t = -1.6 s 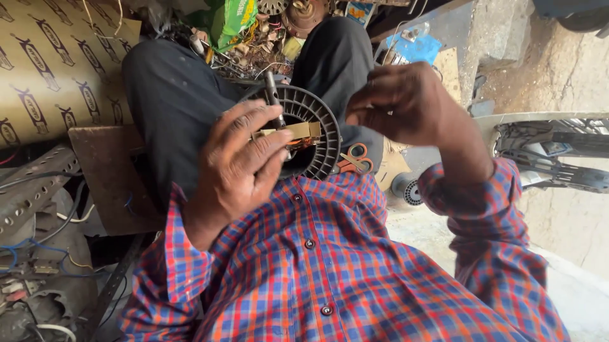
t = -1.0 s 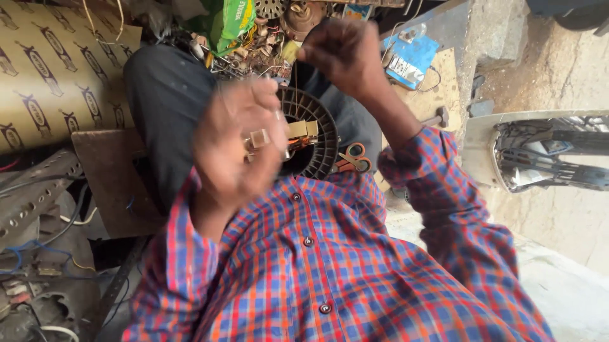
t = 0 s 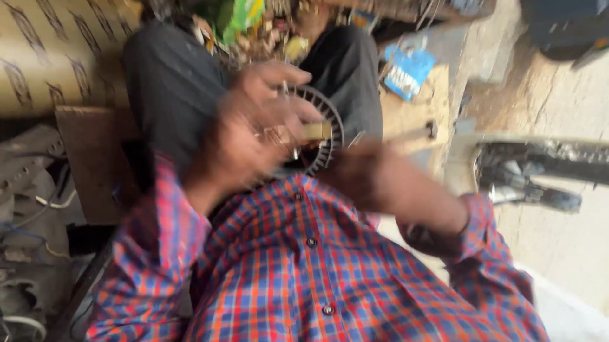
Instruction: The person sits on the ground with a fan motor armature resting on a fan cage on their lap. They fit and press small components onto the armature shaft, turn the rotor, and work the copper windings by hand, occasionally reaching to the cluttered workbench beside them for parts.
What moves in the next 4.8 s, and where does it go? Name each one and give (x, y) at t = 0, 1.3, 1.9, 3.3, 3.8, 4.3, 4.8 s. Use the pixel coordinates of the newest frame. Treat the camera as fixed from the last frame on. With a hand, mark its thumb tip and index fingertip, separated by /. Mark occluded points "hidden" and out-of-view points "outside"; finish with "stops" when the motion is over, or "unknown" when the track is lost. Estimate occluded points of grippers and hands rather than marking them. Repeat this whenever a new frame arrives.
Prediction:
fan motor armature with steel shaft and copper windings: (293, 136) (291, 138) (288, 134) (289, 134) (285, 138) (285, 137) (278, 136)
thin copper wire with white guide sleeve: (356, 140) (385, 148) hidden hidden (376, 129) (336, 150) (343, 85)
left hand: (310, 117)/(308, 94) (302, 142)/(312, 135) (304, 123)/(306, 113) (296, 161)/(292, 144) (291, 158)/(290, 149) (293, 112)/(296, 103) (300, 101)/(294, 92)
right hand: (332, 171)/(326, 165) (341, 143)/(344, 134) (342, 164)/(333, 159) (317, 87)/(320, 80) (339, 136)/(332, 131) (335, 192)/(320, 178) (305, 128)/(314, 126)

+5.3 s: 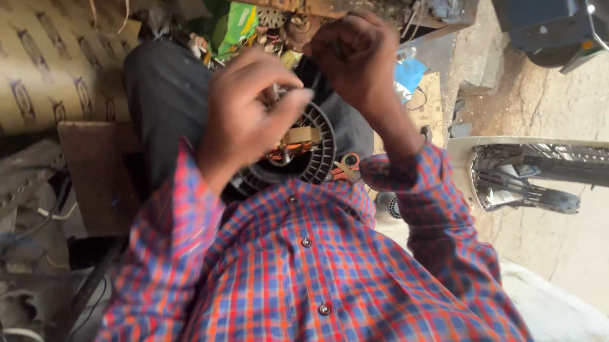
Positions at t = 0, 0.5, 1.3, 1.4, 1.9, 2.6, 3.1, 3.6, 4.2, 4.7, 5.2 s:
thin copper wire with white guide sleeve: hidden hidden (370, 33) (327, 106) (308, 60) (357, 30) hidden hidden (364, 119) (338, 154) (332, 106)
left hand: (294, 105)/(289, 95) (291, 159)/(291, 150) (305, 95)/(296, 86) (300, 106)/(298, 98) (294, 103)/(288, 96) (306, 101)/(290, 92) (285, 125)/(286, 119) (288, 159)/(286, 154) (290, 162)/(291, 153) (290, 125)/(289, 114) (300, 120)/(294, 107)
right hand: (311, 72)/(313, 66) (312, 89)/(317, 84) (309, 81)/(311, 76) (302, 143)/(306, 141) (315, 65)/(315, 59) (313, 96)/(315, 91) (311, 71)/(312, 67) (314, 118)/(323, 109) (329, 124)/(330, 118) (324, 184)/(320, 177) (309, 150)/(313, 147)

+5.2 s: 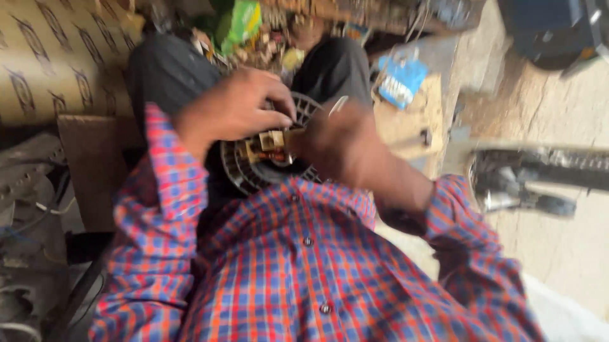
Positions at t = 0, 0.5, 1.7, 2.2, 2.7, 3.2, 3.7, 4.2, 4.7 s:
fan motor armature with steel shaft and copper windings: (285, 142) (287, 138) (289, 131) (286, 121) (293, 115) (283, 112) stops
thin copper wire with white guide sleeve: (338, 105) (312, 63) hidden hidden hidden hidden hidden hidden hidden
left hand: (305, 118)/(299, 105) (298, 101)/(294, 98) (289, 157)/(298, 141) (305, 92)/(285, 79) (298, 143)/(308, 133) (250, 111)/(229, 67) (311, 182)/(280, 67) (396, 186)/(386, 80) (402, 151)/(424, 48)
right hand: (313, 149)/(317, 146) (322, 65)/(330, 60) (333, 134)/(330, 125) (313, 67)/(311, 59) (341, 111)/(336, 106) (355, 46)/(352, 32) (335, 110)/(332, 61) (360, 124)/(341, 70) (335, 52)/outside

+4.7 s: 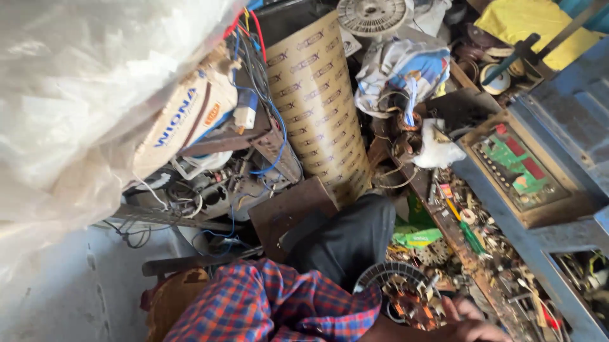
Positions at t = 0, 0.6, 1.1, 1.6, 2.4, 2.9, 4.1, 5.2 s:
fan motor armature with steel shaft and copper windings: (412, 302) (412, 302) (410, 322) (388, 331) (398, 327) (389, 326) (394, 326) (395, 327)
left hand: outside outside (437, 330)/(460, 313) (410, 333)/(420, 325) (461, 324)/(457, 320) (445, 320)/(442, 306) (446, 324)/(439, 312) (409, 335)/(413, 334)
right hand: (497, 316)/(489, 274) outside outside/(477, 334) outside outside (447, 328)/(450, 326) (458, 315)/(459, 314) (449, 331)/(453, 330)

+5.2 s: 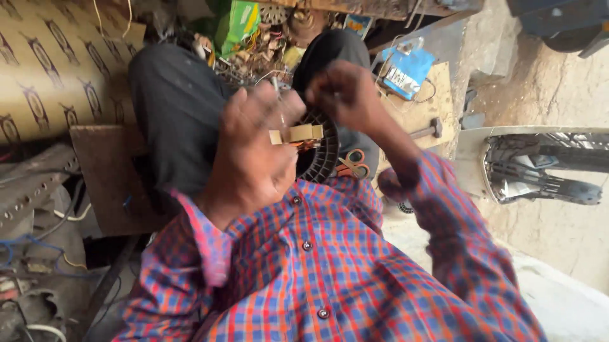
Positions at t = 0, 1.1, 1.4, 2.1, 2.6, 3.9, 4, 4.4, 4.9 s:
thin copper wire with white guide sleeve: hidden (343, 148) (350, 142) (334, 158) (346, 59) (356, 41) (323, 136) (343, 133) (372, 128)
left hand: (288, 158)/(289, 154) (273, 116)/(273, 109) (291, 159)/(299, 153) (293, 111)/(295, 108) (300, 108)/(289, 98) (299, 103)/(295, 97) (295, 118)/(296, 110) (292, 148)/(293, 139) (292, 160)/(296, 147)
right hand: (317, 92)/(318, 87) (318, 190)/(308, 180) (346, 192)/(340, 184) (324, 196)/(325, 193) (311, 109)/(312, 106) (312, 102)/(319, 94) (308, 175)/(310, 171) (311, 71)/(311, 68) (328, 159)/(333, 149)

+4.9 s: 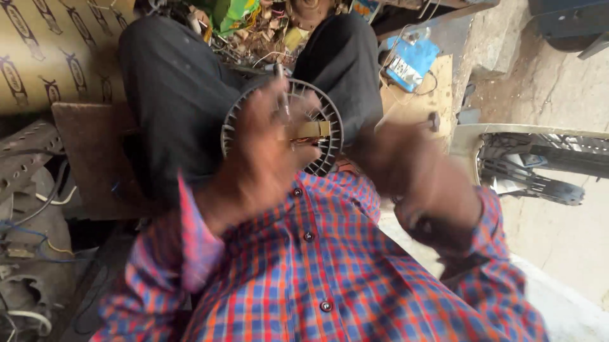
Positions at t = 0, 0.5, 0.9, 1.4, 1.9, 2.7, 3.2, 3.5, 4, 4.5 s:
fan motor armature with steel shaft and copper windings: (290, 132) (289, 131) (291, 129) (292, 131) (291, 132) (290, 140) (300, 132) (315, 128) (314, 139) (297, 123)
thin copper wire with white guide sleeve: (383, 122) (334, 135) (340, 137) (347, 140) (356, 144) hidden hidden (409, 86) hidden hidden
left hand: (298, 151)/(302, 138) (300, 95)/(298, 90) (289, 94)/(288, 88) (291, 155)/(289, 150) (298, 127)/(300, 120) (297, 164)/(300, 152) (317, 152)/(328, 128) (330, 152)/(340, 131) (306, 147)/(305, 113) (285, 133)/(285, 123)
right hand: (335, 152)/(341, 142) (316, 163)/(324, 164) (323, 40)/(327, 36) (333, 101)/(336, 94) (339, 208)/(322, 192) (344, 114)/(347, 107) (384, 77)/(390, 89) (404, 108)/(406, 118) (397, 79)/(411, 54) (316, 120)/(301, 106)

